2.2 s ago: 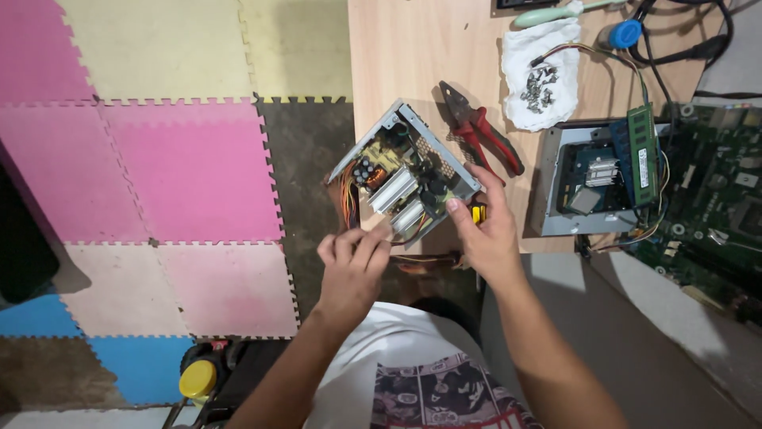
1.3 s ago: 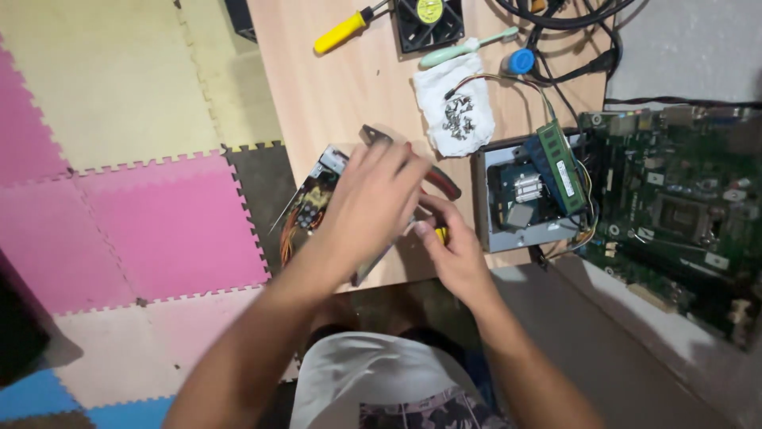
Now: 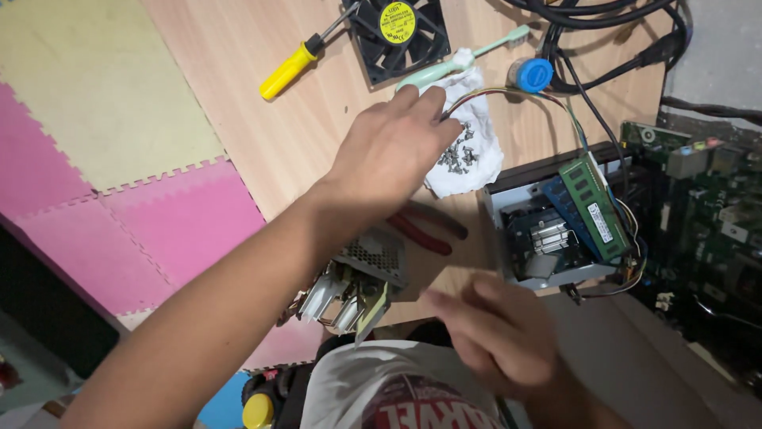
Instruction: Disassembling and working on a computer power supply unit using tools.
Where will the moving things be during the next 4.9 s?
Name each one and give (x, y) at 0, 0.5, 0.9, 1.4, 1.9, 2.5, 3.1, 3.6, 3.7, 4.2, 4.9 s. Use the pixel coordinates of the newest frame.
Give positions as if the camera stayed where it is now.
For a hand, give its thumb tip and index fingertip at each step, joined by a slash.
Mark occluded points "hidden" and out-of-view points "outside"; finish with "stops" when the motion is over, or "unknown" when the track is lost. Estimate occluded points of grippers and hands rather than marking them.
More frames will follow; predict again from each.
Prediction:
yellow and black striped screwdriver: hidden hidden hidden (487, 288) (501, 343) (499, 343) (520, 308) (517, 323) (524, 329) (534, 338) outside
small metal screw: hidden hidden hidden hidden (385, 263) hidden hidden hidden hidden hidden (395, 352)
left hand: (426, 147)/(441, 133) (433, 148)/(437, 141) (432, 155)/(442, 140) (429, 168)/(430, 155) (374, 264)/(382, 257) (429, 207)/(431, 200) (469, 157)/(466, 153) (464, 169)/(460, 160) (461, 168)/(458, 159) (456, 163)/(454, 153) (374, 345)/(371, 313)
right hand: (454, 320)/(448, 290) (459, 295)/(439, 266) (453, 290)/(437, 264) (474, 291)/(458, 247) (542, 359)/(550, 333) (523, 343)/(526, 331) (535, 304)/(534, 291) (536, 316)/(535, 307) (540, 322)/(541, 312) (553, 329)/(555, 319) outside

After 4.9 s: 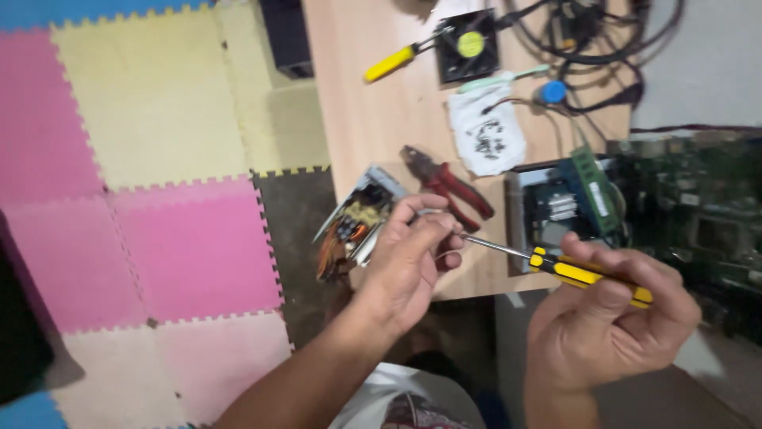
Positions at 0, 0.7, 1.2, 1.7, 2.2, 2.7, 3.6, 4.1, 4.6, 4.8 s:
yellow and black striped screwdriver: (560, 267) (494, 272) (454, 238) (446, 236) (443, 241) (438, 238) (430, 239) (432, 244) (437, 241) (460, 253)
small metal screw: (461, 234) (412, 258) hidden hidden hidden hidden hidden hidden hidden hidden
left hand: (445, 222)/(440, 204) (402, 253)/(401, 235) (417, 256)/(429, 224) (421, 262)/(429, 224) (417, 263)/(435, 230) (410, 263)/(424, 250) (423, 248)/(430, 232) (419, 245)/(423, 235) (353, 285)/(355, 264) (360, 319)/(354, 303)
right hand: (612, 289)/(630, 274) (529, 263)/(532, 265) (454, 251)/(466, 234) (445, 249)/(452, 231) (440, 253)/(448, 236) (441, 250)/(447, 232) (428, 246)/(437, 237) (428, 252)/(436, 241) (432, 239)/(441, 235) (470, 256)/(487, 252)

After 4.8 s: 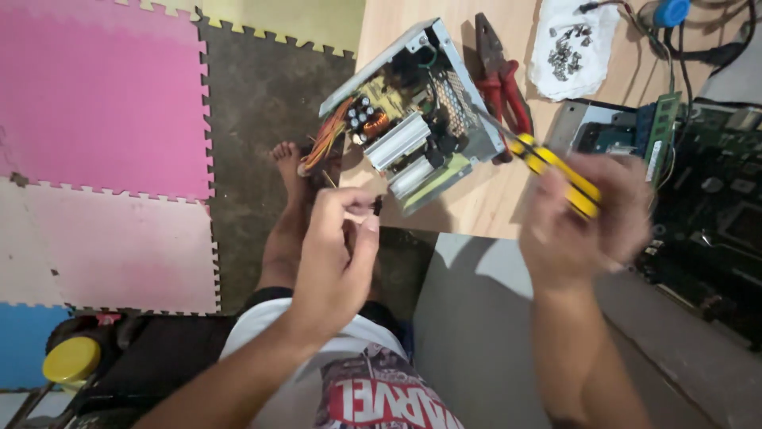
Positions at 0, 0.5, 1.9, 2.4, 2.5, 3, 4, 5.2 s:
open power supply unit: (413, 122) (413, 133) (402, 125) (398, 112) (399, 111) (394, 110) (396, 118) (389, 114)
yellow and black striped screwdriver: (542, 161) (502, 211) (493, 212) (494, 191) (496, 191) (501, 194) (469, 192) (460, 249)
left hand: (375, 217)/(371, 196) (467, 123)/(481, 98) (419, 197)/(419, 169) (410, 188)/(411, 169) (408, 190)/(410, 169) (410, 197)/(423, 171) (412, 205)/(417, 192) (422, 235)/(438, 205)
right hand: (556, 166)/(583, 166) (523, 177)/(517, 180) (476, 180)/(477, 176) (481, 157)/(479, 152) (481, 157)/(477, 152) (485, 171)/(488, 168) (455, 183)/(469, 158) (453, 216)/(455, 217)

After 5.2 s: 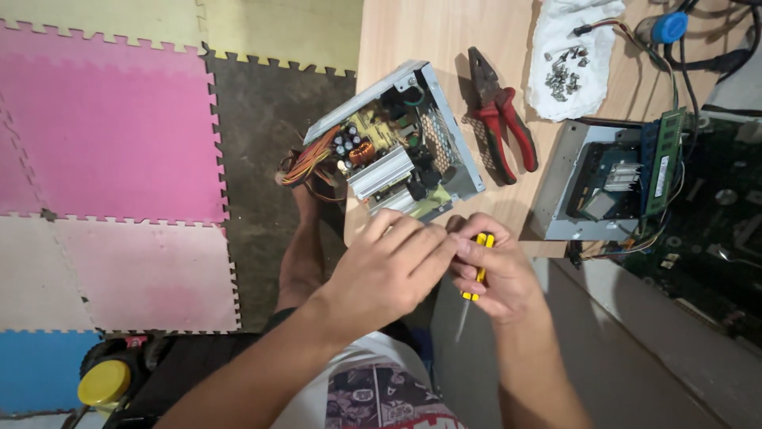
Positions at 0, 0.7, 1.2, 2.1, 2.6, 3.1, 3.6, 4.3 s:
yellow and black striped screwdriver: (474, 276) (573, 288) (569, 276) (539, 197) (508, 193) (511, 188) (500, 192) (493, 196)
small metal screw: hidden (471, 263) (464, 251) (467, 176) hidden hidden hidden hidden
left hand: (437, 268)/(452, 239) (455, 256)/(464, 252) (449, 255)/(455, 245) (457, 165)/(455, 175) (473, 182)/(461, 193) (460, 185)/(456, 191) (451, 179)/(440, 193) (447, 166)/(443, 175)
right hand: (466, 243)/(468, 243) (703, 318)/(677, 306) (650, 282)/(624, 265) (554, 201)/(586, 198) (498, 195)/(518, 180) (493, 193)/(517, 175) (489, 195)/(502, 184) (482, 198)/(495, 188)

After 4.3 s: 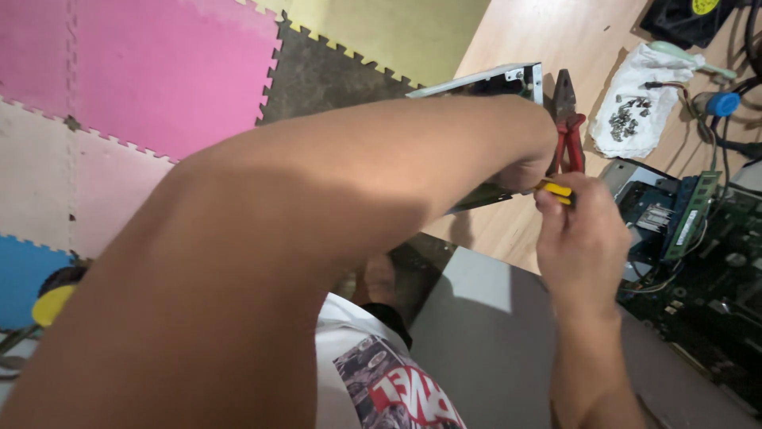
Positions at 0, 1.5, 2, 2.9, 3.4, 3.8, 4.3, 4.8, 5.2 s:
open power supply unit: (488, 131) (470, 133) (472, 129) (464, 124) (466, 120) (473, 128) (474, 137) (464, 131) (486, 139)
yellow and black striped screwdriver: (555, 191) (527, 173) (520, 177) (517, 172) (511, 170) (514, 174) (527, 190) (494, 183) (483, 209)
left hand: (502, 164)/(493, 174) (457, 210)/(463, 162) (459, 188)/(465, 160) (459, 180)/(466, 154) (460, 186)/(477, 161) (448, 189)/(465, 165) (467, 221)/(450, 203) (486, 189)/(451, 171) (466, 196)/(441, 184)
right hand: (543, 191)/(560, 183) (526, 182)/(544, 170) (527, 189)/(529, 166) (521, 184)/(534, 167) (517, 170)/(540, 163) (511, 186)/(529, 165) (535, 203)/(538, 186) (523, 207)/(508, 183) (491, 226)/(490, 204)

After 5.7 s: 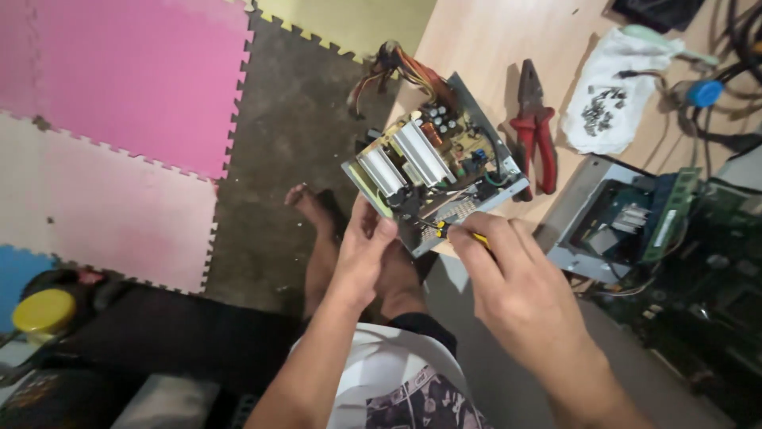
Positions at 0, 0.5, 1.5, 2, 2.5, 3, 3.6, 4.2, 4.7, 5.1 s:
open power supply unit: (436, 167) (452, 165) (450, 158) (435, 149) (439, 143) (439, 139) (437, 138) (441, 143) stops
yellow and black striped screwdriver: (455, 231) (451, 228) (439, 237) (434, 224) (427, 209) (426, 212) (422, 216) (430, 223) (432, 216) (428, 225)
left hand: (394, 220)/(386, 189) (403, 224)/(391, 193) (415, 231)/(397, 178) (410, 229)/(395, 181) (409, 220)/(395, 177) (412, 215)/(398, 174) (413, 218)/(396, 178) stops
right hand: (476, 269)/(455, 230) (469, 259)/(459, 232) (448, 275)/(455, 245) (433, 244)/(448, 226) (424, 231)/(440, 217) (429, 241)/(435, 213) (428, 246)/(443, 234) (440, 231)/(444, 227) (447, 255)/(445, 232) (436, 246)/(442, 232)

